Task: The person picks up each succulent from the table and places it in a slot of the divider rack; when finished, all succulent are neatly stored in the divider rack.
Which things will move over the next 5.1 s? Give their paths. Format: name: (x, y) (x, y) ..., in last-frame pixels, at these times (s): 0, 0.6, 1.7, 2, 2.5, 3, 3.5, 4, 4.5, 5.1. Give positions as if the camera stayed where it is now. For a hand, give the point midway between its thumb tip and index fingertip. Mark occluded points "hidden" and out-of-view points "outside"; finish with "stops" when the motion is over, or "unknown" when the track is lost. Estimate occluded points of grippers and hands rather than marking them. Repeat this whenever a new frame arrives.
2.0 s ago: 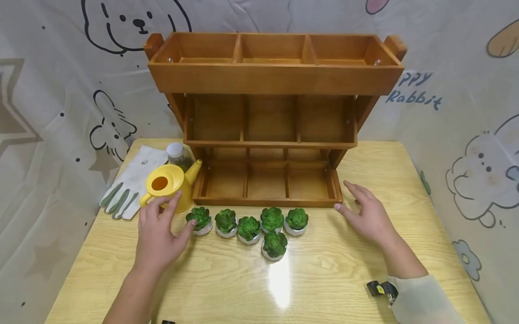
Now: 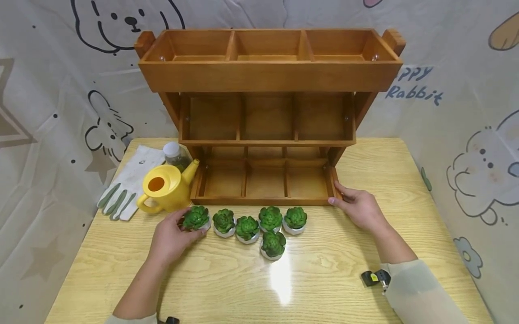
green succulent in white pot: (197, 219) (193, 214) (186, 179) (186, 165) (192, 142) (205, 129) (212, 122) (220, 124) stops
left hand: (199, 217) (195, 212) (190, 180) (191, 167) (197, 144) (209, 132) (215, 126) (223, 126) (221, 126) (218, 127)

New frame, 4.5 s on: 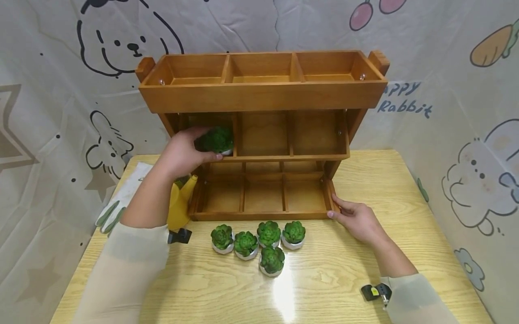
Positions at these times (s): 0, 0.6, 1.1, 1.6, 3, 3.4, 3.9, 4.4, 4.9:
green succulent in white pot: (222, 238) (222, 238) (222, 238) (222, 238) (222, 238) (222, 238) (222, 239) (222, 239) (217, 228)
left hand: (219, 143) (216, 144) (202, 162) (205, 185) (218, 224) (225, 232) (227, 236) (227, 237) (220, 228)

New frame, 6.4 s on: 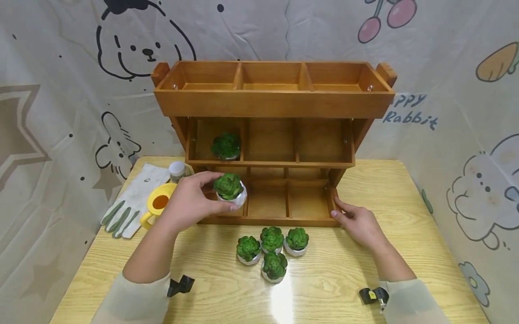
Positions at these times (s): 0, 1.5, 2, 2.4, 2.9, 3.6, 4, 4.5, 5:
green succulent in white pot: (230, 189) (267, 156) (276, 148) (279, 144) stops
left hand: (232, 191) (269, 161) (276, 151) (282, 146) (282, 146) (280, 148) (276, 148) (271, 154) (260, 167)

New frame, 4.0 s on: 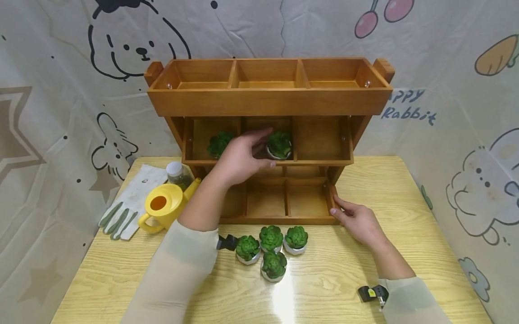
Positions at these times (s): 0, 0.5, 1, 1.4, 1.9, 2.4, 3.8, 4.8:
left hand: (274, 147) (268, 153) (257, 166) (252, 179) (249, 201) (249, 216) (251, 246) (249, 248)

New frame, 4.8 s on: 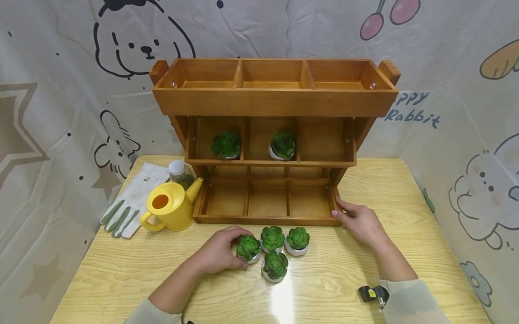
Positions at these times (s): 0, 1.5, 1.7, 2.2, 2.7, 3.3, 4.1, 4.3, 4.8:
green succulent in white pot: (249, 249) (262, 220) (265, 217) (273, 206) (281, 203) (291, 194) (318, 175) (325, 171) (338, 161)
left hand: (250, 249) (263, 221) (266, 218) (273, 208) (281, 205) (291, 196) (317, 178) (322, 174) (335, 164)

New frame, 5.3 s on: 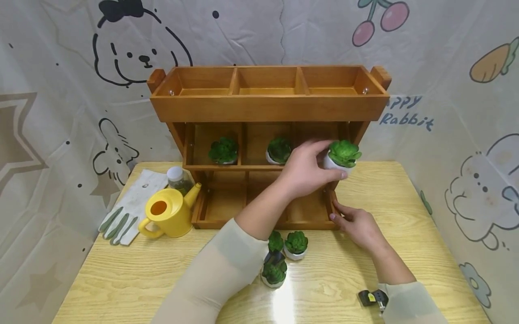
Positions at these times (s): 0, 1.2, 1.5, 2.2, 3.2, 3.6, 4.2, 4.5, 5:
green succulent in white pot: (342, 157) (338, 147) (336, 148) (333, 151) stops
left hand: (339, 159) (335, 148) (335, 151) (331, 146) (326, 151) (321, 161) (302, 179) (292, 187) (278, 202)

